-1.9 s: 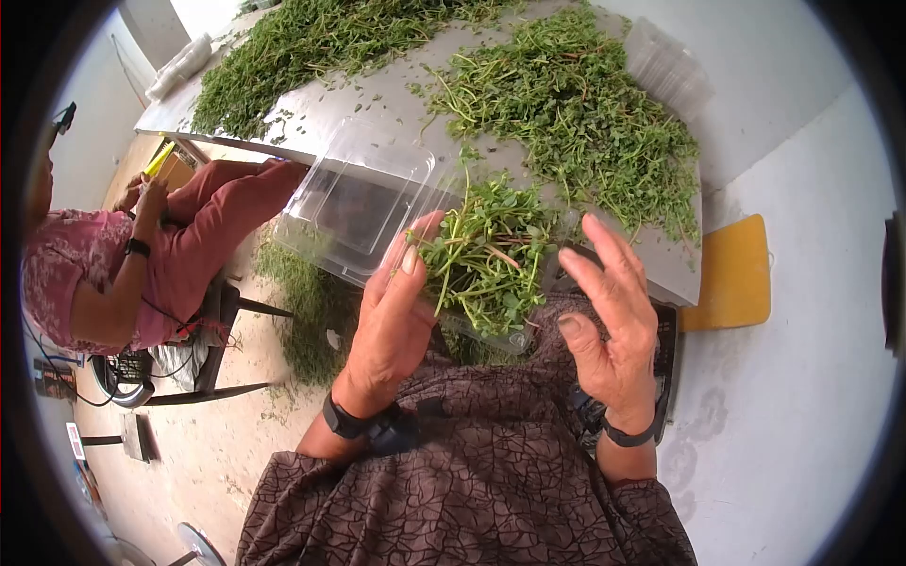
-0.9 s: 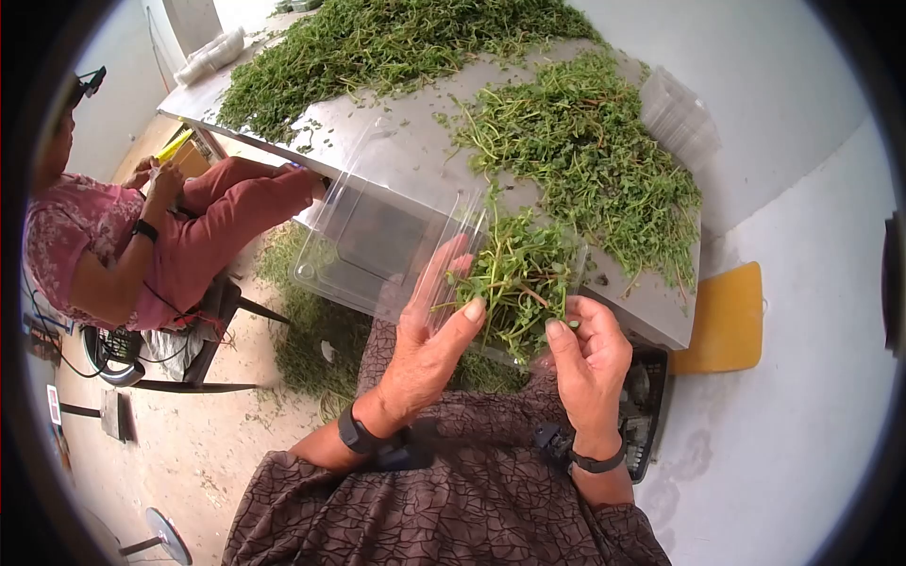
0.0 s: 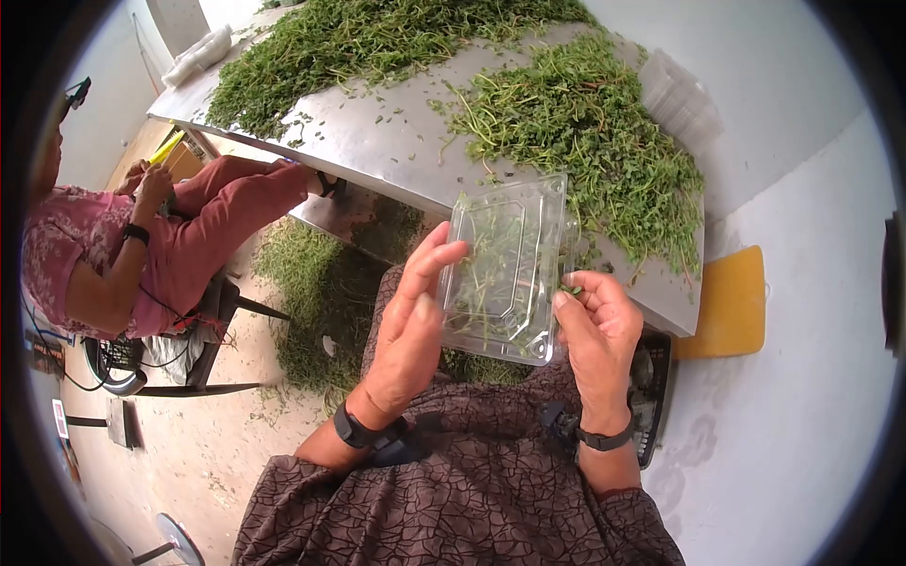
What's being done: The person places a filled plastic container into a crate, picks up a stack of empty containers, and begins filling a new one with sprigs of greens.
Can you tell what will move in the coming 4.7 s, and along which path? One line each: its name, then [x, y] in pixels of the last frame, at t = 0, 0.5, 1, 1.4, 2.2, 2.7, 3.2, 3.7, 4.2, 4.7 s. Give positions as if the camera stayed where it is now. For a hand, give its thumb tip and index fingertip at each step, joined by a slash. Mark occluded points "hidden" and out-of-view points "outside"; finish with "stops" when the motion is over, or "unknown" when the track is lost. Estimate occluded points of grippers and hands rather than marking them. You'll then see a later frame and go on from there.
clear clamshell container filled with greens: [505, 272] [497, 276] [505, 273] [507, 299] [507, 331] [512, 281] [513, 267] [518, 272] [523, 281] [523, 287]
left hand: [418, 295]/[466, 241] [480, 304]/[435, 231] [487, 309]/[438, 231] [411, 264]/[432, 236] [440, 281]/[469, 266] [423, 250]/[443, 219] [422, 244]/[442, 214] [428, 250]/[457, 222] [440, 255]/[465, 234] [443, 258]/[467, 235]
right hand: [558, 294]/[566, 280] [561, 299]/[558, 271] [561, 308]/[565, 270] [576, 311]/[574, 273] [569, 313]/[566, 291] [592, 299]/[595, 258] [569, 329]/[576, 304] [565, 321]/[572, 305] [565, 304]/[586, 300] [591, 296]/[599, 274]

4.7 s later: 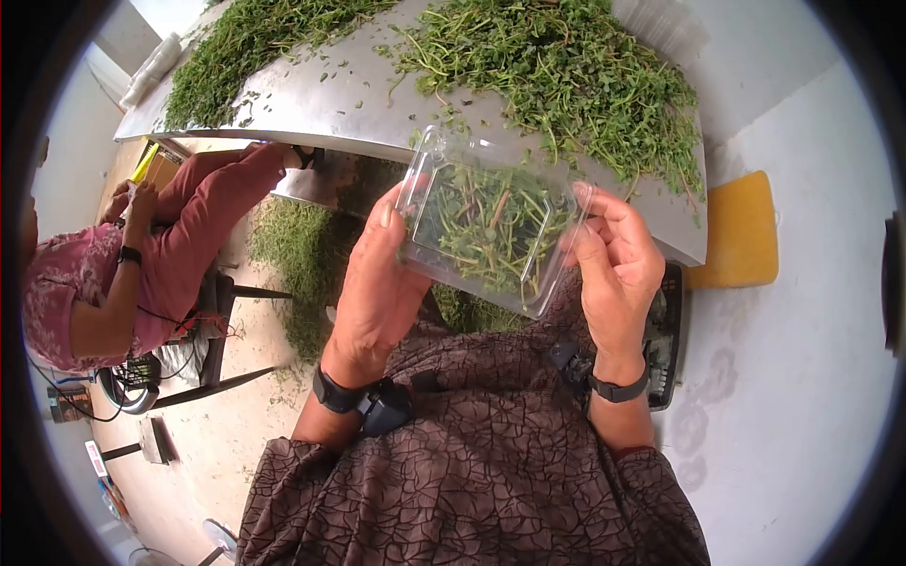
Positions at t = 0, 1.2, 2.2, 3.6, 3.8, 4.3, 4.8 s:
clear clamshell container filled with greens: [491, 224] [474, 211] [500, 226] [511, 259] [499, 260] [498, 263] [497, 272]
right hand: [574, 225]/[581, 199] [551, 269]/[561, 222] [569, 239]/[572, 243] [613, 233]/[606, 250] [601, 239]/[595, 254] [590, 244]/[560, 207] [584, 229]/[540, 225]

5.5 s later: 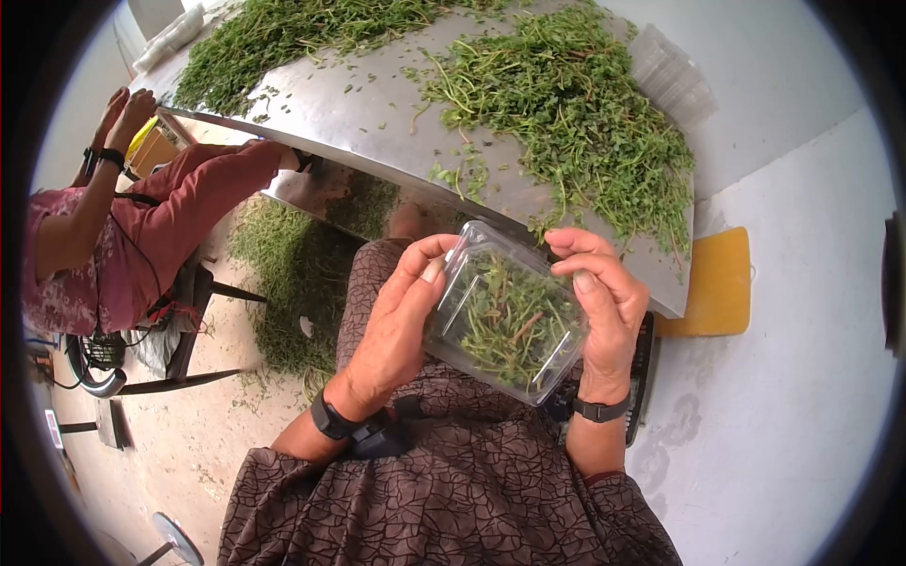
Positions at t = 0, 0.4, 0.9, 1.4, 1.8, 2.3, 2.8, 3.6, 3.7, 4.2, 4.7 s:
clear clamshell container filled with greens: [505, 313] [509, 309] [502, 300] [506, 304] [503, 319] [502, 327] [503, 327] [500, 330] [499, 331] [497, 330] [493, 338]
left hand: [438, 263]/[462, 242] [440, 263]/[464, 246] [425, 255]/[441, 244] [438, 257]/[454, 250] [446, 260]/[451, 272] [441, 264]/[457, 242] [441, 261]/[459, 241] [442, 260]/[460, 244] [441, 259]/[459, 243] [440, 255]/[455, 244] [439, 259]/[453, 266]
right hand: [580, 273]/[557, 267] [579, 274]/[559, 287] [582, 269]/[578, 273] [587, 278]/[578, 286] [581, 285]/[573, 290] [575, 288]/[563, 280] [574, 284]/[563, 275] [566, 290]/[547, 292] [565, 290]/[546, 293] [566, 285]/[561, 280] [562, 289]/[562, 284]

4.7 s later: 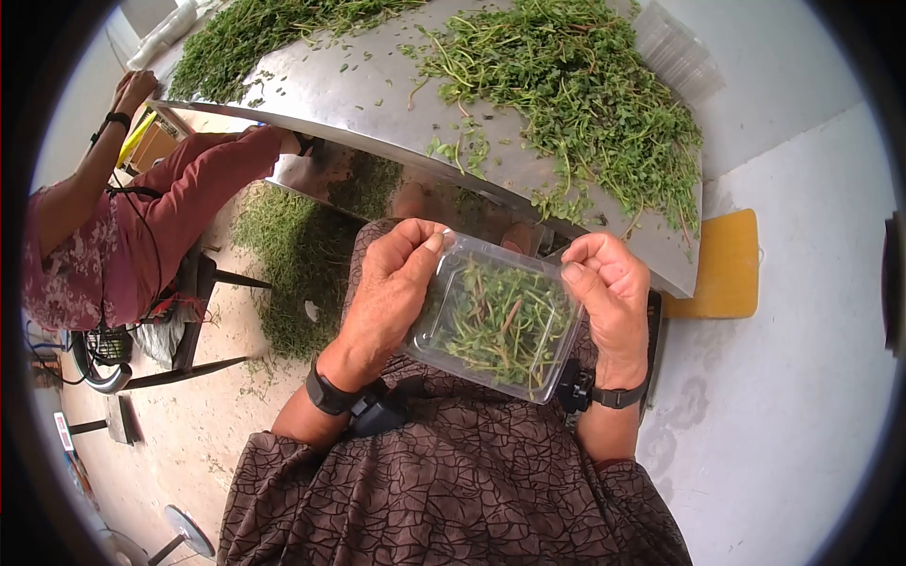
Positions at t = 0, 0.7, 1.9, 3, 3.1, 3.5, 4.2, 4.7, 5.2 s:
clear clamshell container filled with greens: [495, 317] [491, 304] [510, 334] [593, 333] [615, 342] [657, 386] [610, 414] [622, 398] [621, 396]
left hand: [439, 235]/[454, 242] [430, 232]/[444, 235] [458, 258]/[447, 278] [472, 263]/[478, 274] [469, 265]/[470, 272] [444, 255]/[449, 260] [456, 277]/[459, 278] stops
right hand: [567, 265]/[567, 260] [567, 269]/[560, 275] [591, 292]/[590, 303] [651, 334]/[644, 340] [665, 352]/[659, 357] [674, 413]/[669, 415] [610, 434]/[608, 434] [624, 415]/[621, 416] [580, 400]/[575, 399]

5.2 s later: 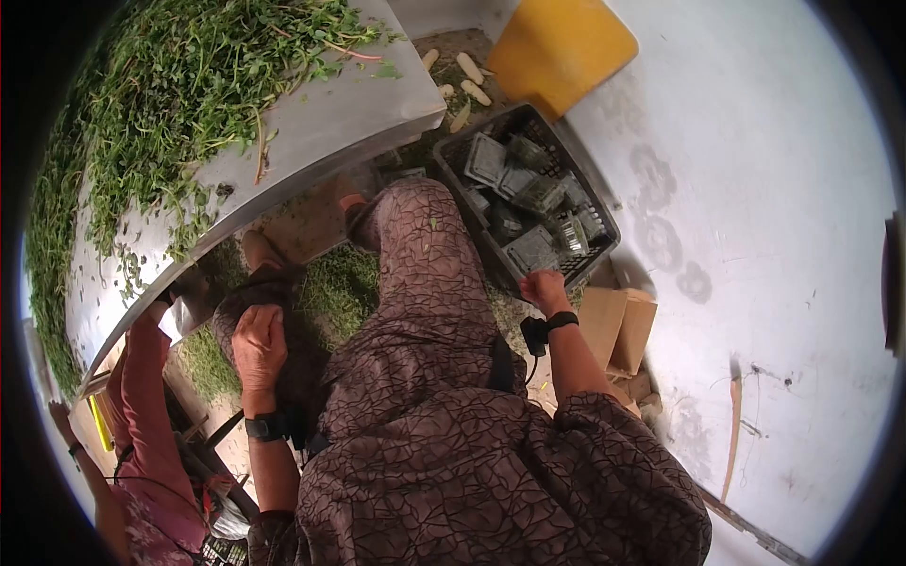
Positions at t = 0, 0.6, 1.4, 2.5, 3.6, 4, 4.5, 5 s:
left hand: [274, 315]/[275, 313] [258, 326]/[252, 322] [95, 262]/[80, 255] [95, 263]/[87, 264] stops
right hand: [530, 271]/[525, 273] [514, 248]/[508, 253] outside unknown

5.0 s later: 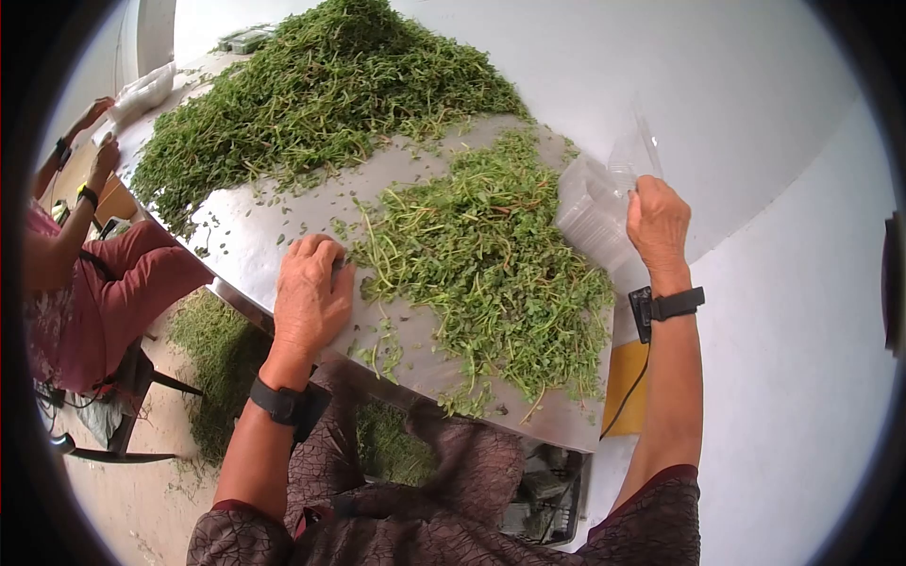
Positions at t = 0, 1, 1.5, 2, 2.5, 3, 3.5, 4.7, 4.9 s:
empty clear clamshell container: [633, 167] [322, 191] [315, 195] stops
left hand: [345, 269]/[337, 259] [331, 262]/[312, 224] [322, 256]/[314, 228] [329, 256]/[315, 222] [324, 255]/[320, 227] [372, 312]/[383, 285] [423, 548]/[426, 546] [411, 549]/[426, 538] [410, 542]/[426, 534]
right hand: [634, 198]/[639, 196] [371, 242]/[368, 234] [446, 242]/[456, 202] [562, 385]/[588, 339] [557, 381]/[587, 355] [555, 380]/[581, 362] [553, 381]/[578, 363] stops

